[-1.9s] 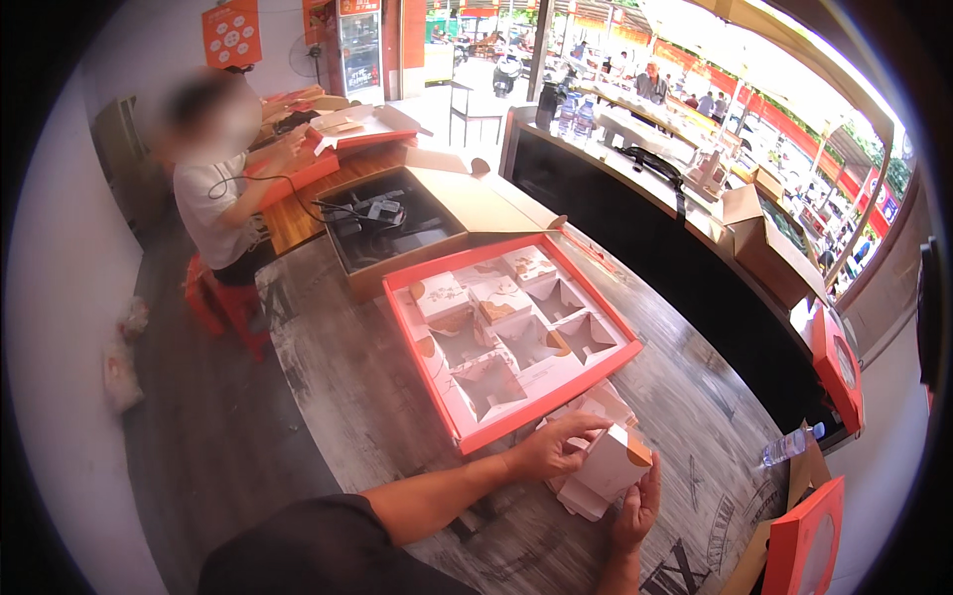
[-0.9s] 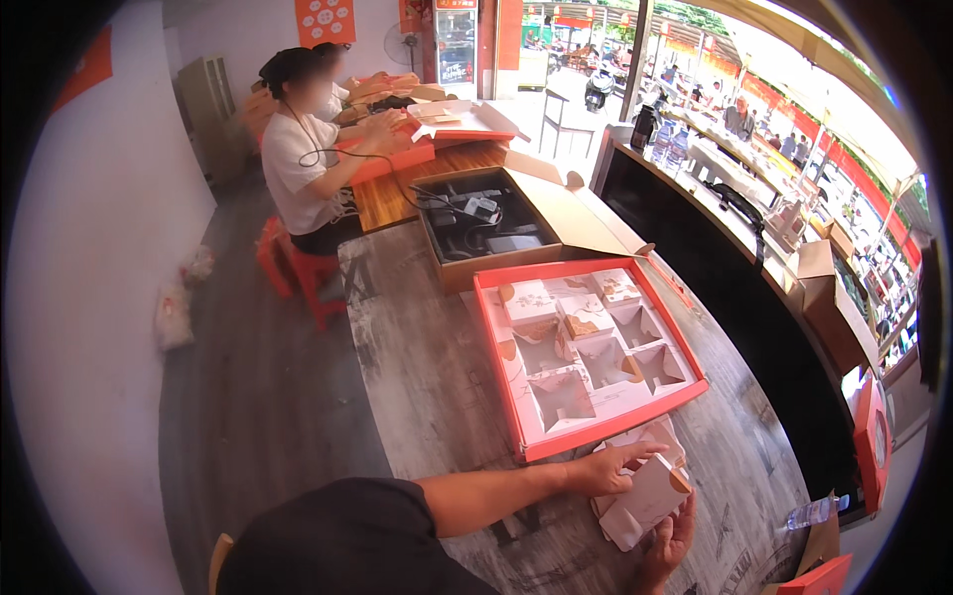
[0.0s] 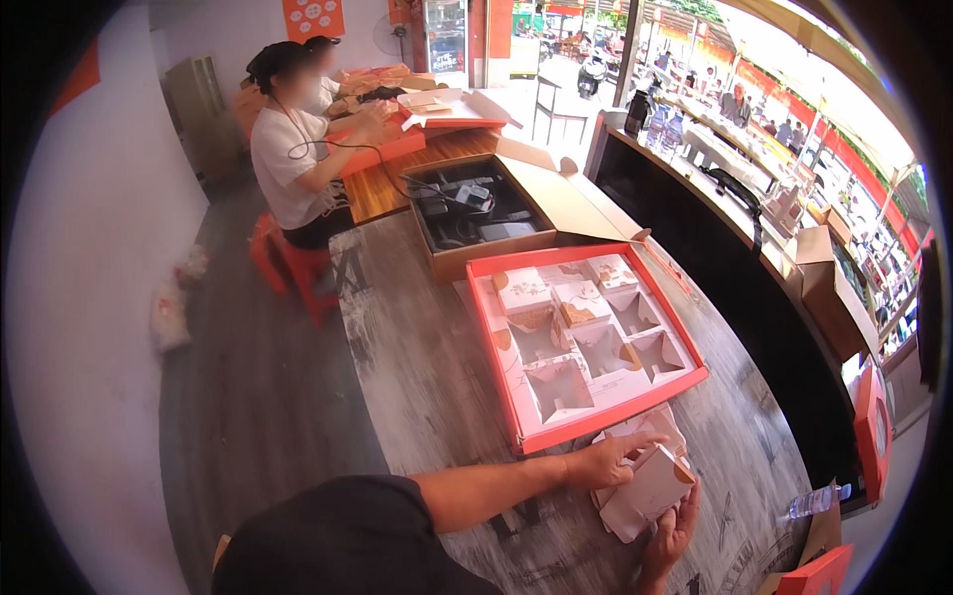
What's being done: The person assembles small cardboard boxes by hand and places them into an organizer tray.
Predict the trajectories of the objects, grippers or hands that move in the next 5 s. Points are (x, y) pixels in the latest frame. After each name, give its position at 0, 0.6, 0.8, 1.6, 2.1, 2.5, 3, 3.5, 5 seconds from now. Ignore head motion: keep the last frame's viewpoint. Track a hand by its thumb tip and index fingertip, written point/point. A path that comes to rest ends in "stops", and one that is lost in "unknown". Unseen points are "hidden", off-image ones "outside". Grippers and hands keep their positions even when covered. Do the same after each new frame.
small white cardboard box with orange corner: (657, 480) (660, 489) (658, 491) (660, 495) (652, 502) (657, 495) (671, 496) (675, 493) (658, 488)
left hand: (621, 472)/(666, 434) (642, 484)/(656, 436) (646, 480)/(654, 429) (647, 482)/(652, 422) (647, 479)/(652, 431) (652, 474)/(648, 435) (651, 471)/(646, 447) (652, 457)/(638, 459) (626, 476)/(640, 449)
right hand: (670, 514)/(698, 479) (674, 513)/(690, 483) (671, 513)/(681, 488) (681, 515)/(676, 491) (671, 523)/(664, 495) (674, 528)/(670, 492) (675, 518)/(685, 496) (680, 527)/(698, 502) (652, 505)/(665, 495)

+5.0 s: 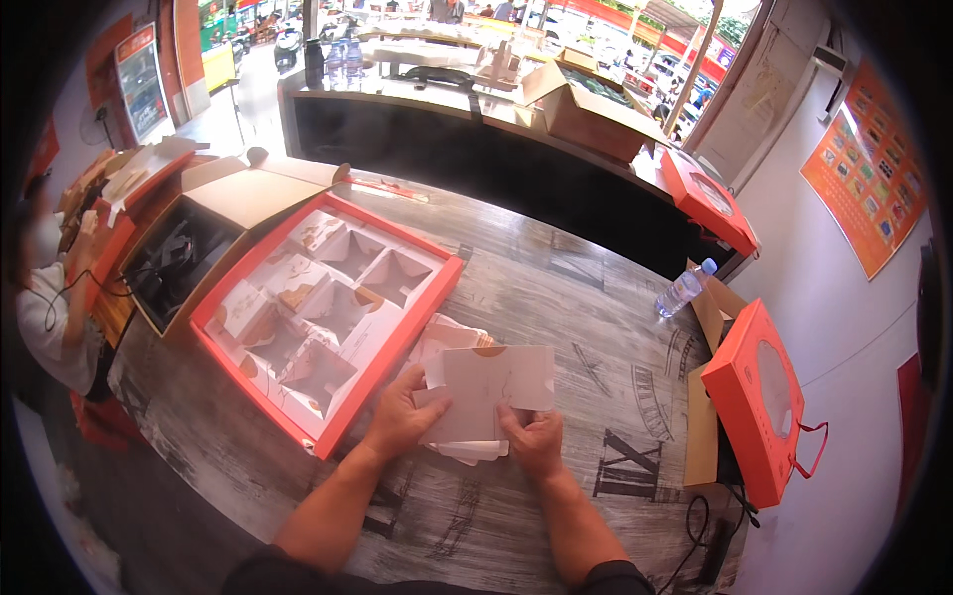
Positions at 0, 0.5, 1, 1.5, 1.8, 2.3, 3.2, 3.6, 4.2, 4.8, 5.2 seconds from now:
small white cardboard box with orange corner: (491, 393) (497, 379) (480, 383) (468, 380) (468, 381) (471, 380) hidden hidden hidden hidden hidden
small white cardboard box with gold branch print: (293, 278) (293, 278) (293, 278) (303, 274) (307, 271) (311, 265) (490, 377) (479, 379) (484, 384) (477, 389) (479, 390)
left hand: (450, 404)/(446, 371) (472, 425)/(473, 399) (458, 410)/(462, 400) (339, 306)/(315, 260) (323, 307)/(291, 265) (316, 295)/(281, 266) (491, 427)/(453, 352) (453, 390)/(448, 368) (444, 386)/(449, 375) (440, 394)/(443, 384) (442, 393)/(451, 365)
right hand: (499, 411)/(507, 393) (505, 412)/(537, 369) (484, 431)/(477, 405) (480, 427)/(493, 406) (489, 424)/(502, 404) (494, 421)/(505, 405) (517, 418)/(540, 386) (507, 419)/(534, 370) (510, 422)/(525, 369) (499, 415)/(518, 367) (514, 404)/(522, 366)

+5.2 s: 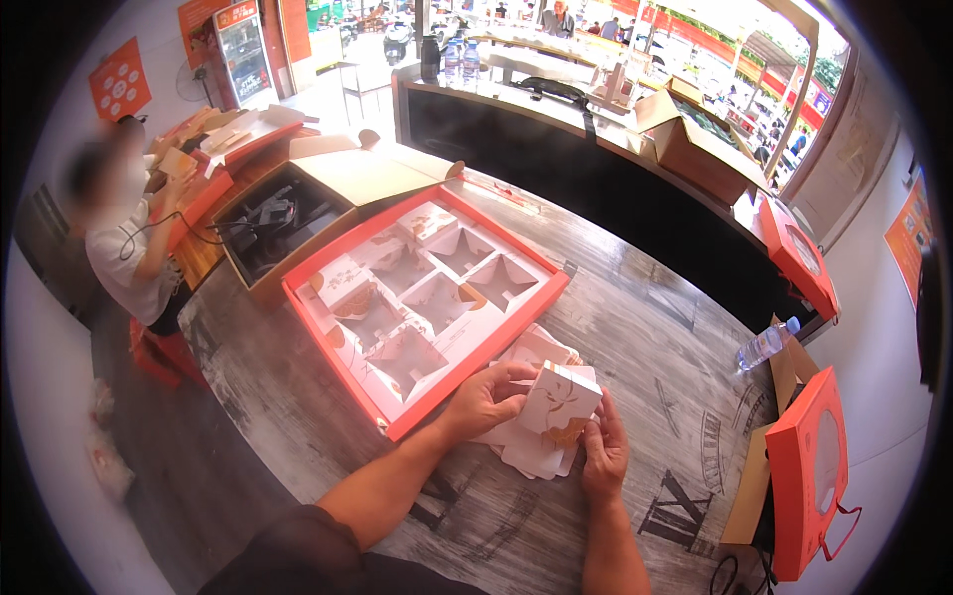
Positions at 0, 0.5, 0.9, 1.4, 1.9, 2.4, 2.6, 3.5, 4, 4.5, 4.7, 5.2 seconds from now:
small white cardboard box with gold branch print: (560, 405) (559, 404) (567, 406) (567, 412) (558, 418) (582, 415) (582, 408) (585, 400) (573, 403) (559, 401) (557, 396) (557, 393)
left hand: (523, 401)/(538, 376) (523, 403)/(537, 366) (520, 391)/(525, 349) (540, 397)/(536, 371) (534, 385)/(539, 376) (534, 377)/(531, 383) (532, 368)/(532, 377) (547, 425)/(554, 396) (547, 424)/(553, 390) (534, 436)/(542, 414) (524, 423)/(533, 407) (516, 412)/(529, 402)
right hand: (589, 424)/(604, 389) (578, 430)/(597, 389) (593, 425)/(593, 394) (593, 432)/(590, 399) (585, 438)/(592, 402) (620, 424)/(624, 400) (620, 443)/(627, 400) (592, 422)/(603, 403) (586, 416)/(597, 407) (560, 439)/(584, 403) (531, 458)/(548, 419) (529, 455)/(536, 432)

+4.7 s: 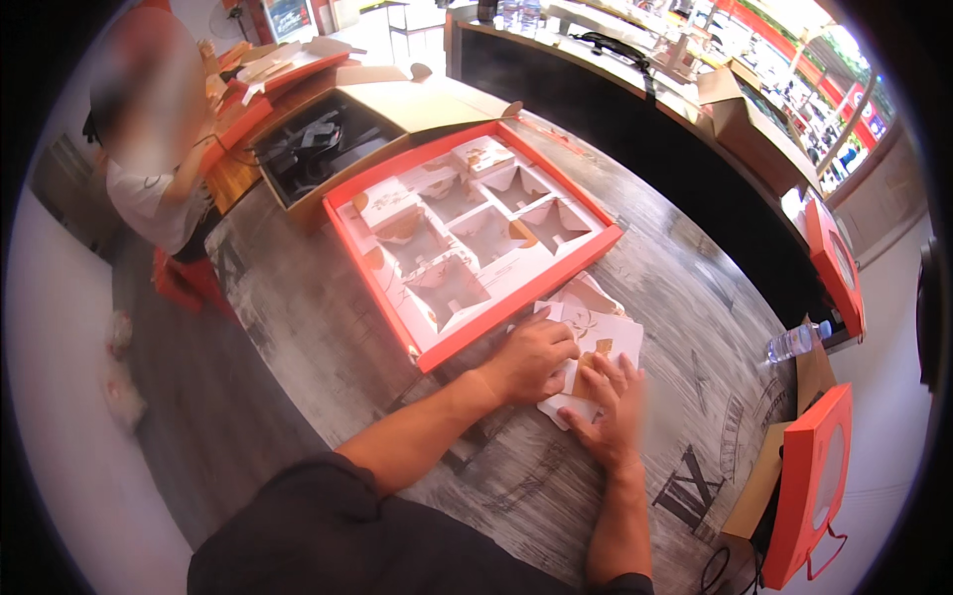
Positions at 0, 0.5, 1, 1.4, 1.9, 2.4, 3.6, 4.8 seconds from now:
small white cardboard box with gold branch print: (599, 350) (596, 347) (594, 353) (597, 352) (594, 352) (597, 351) (571, 394) (571, 394)
small white cardboard box with gold flower print: (484, 155) (484, 155) (484, 155) (485, 155) (479, 144) (580, 223) (617, 359) (610, 366)
left hand: (562, 373)/(573, 358) (554, 360)/(569, 352) (539, 239)/(545, 207) (482, 186)/(454, 146) (478, 161)/(448, 127) (563, 263)/(532, 191) (575, 362)/(585, 338) (579, 353)/(579, 311)
right hand: (563, 410)/(586, 372) (561, 407)/(572, 384) (585, 396)/(605, 381) (609, 393)/(627, 379) (607, 390)/(624, 378) (615, 386)/(622, 380) (620, 395)/(641, 360) (614, 400)/(630, 365)

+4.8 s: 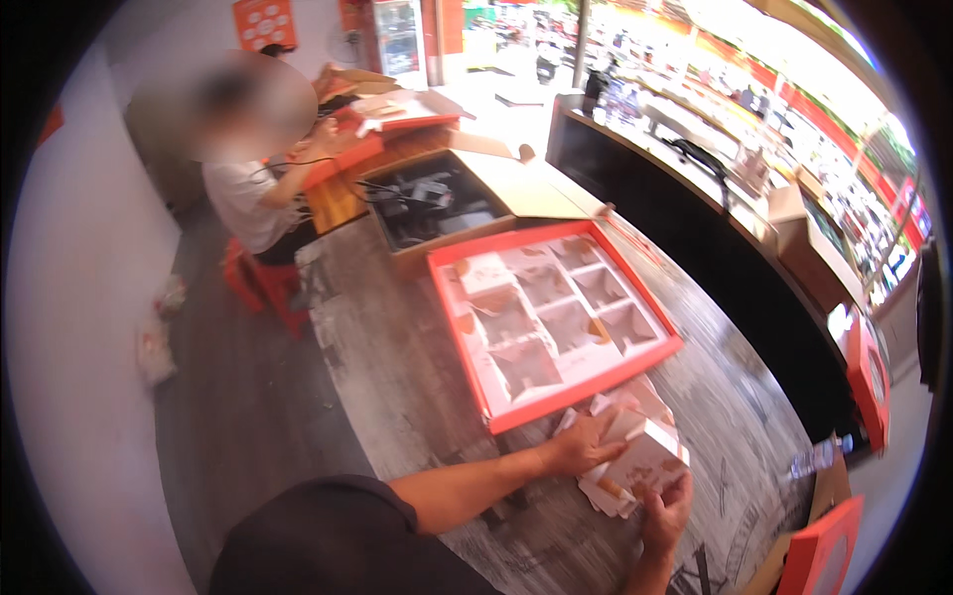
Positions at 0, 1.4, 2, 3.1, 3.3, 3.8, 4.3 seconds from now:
left hand: (623, 443)/(631, 406) (626, 425)/(628, 421) (619, 469)/(626, 452) (609, 496)/(631, 456) (606, 489)/(627, 451) (503, 296)/(492, 255) (469, 302)/(454, 267)
right hand: (645, 489)/(664, 461) (650, 490)/(687, 458) (660, 471)/(681, 456) (634, 476)/(666, 456) (623, 480)/(638, 463) (624, 477)/(638, 470) (632, 479)/(643, 473)

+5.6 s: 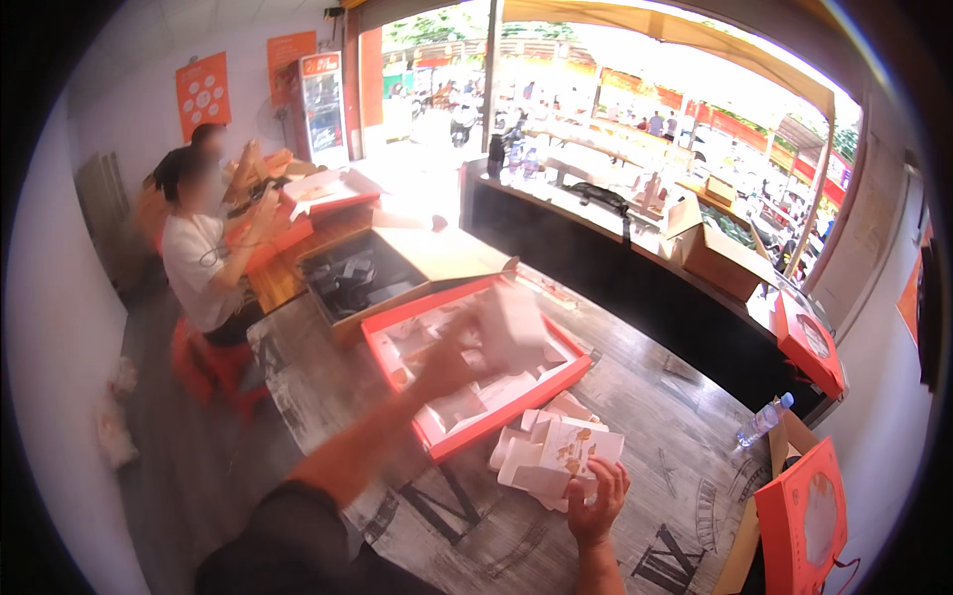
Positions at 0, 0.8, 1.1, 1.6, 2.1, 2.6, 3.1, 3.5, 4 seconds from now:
small white cardboard box with orange corner and script: (509, 327) (553, 459) (542, 452) (532, 444) (530, 447) (535, 451) stops
left hand: (504, 369)/(486, 312) (526, 486)/(527, 428) (519, 467)/(523, 421) (512, 459)/(510, 418) (505, 458)/(509, 416) (507, 457)/(516, 423) (510, 473)/(517, 430) (494, 463)/(505, 426) (496, 471)/(504, 433)
right hand: (573, 481)/(591, 464) (590, 492)/(603, 459) (581, 485)/(589, 461) (578, 444)/(577, 434) (571, 462)/(576, 429) (580, 469)/(574, 427) (577, 468)/(572, 434) (589, 468)/(579, 429) (572, 461)/(577, 430)

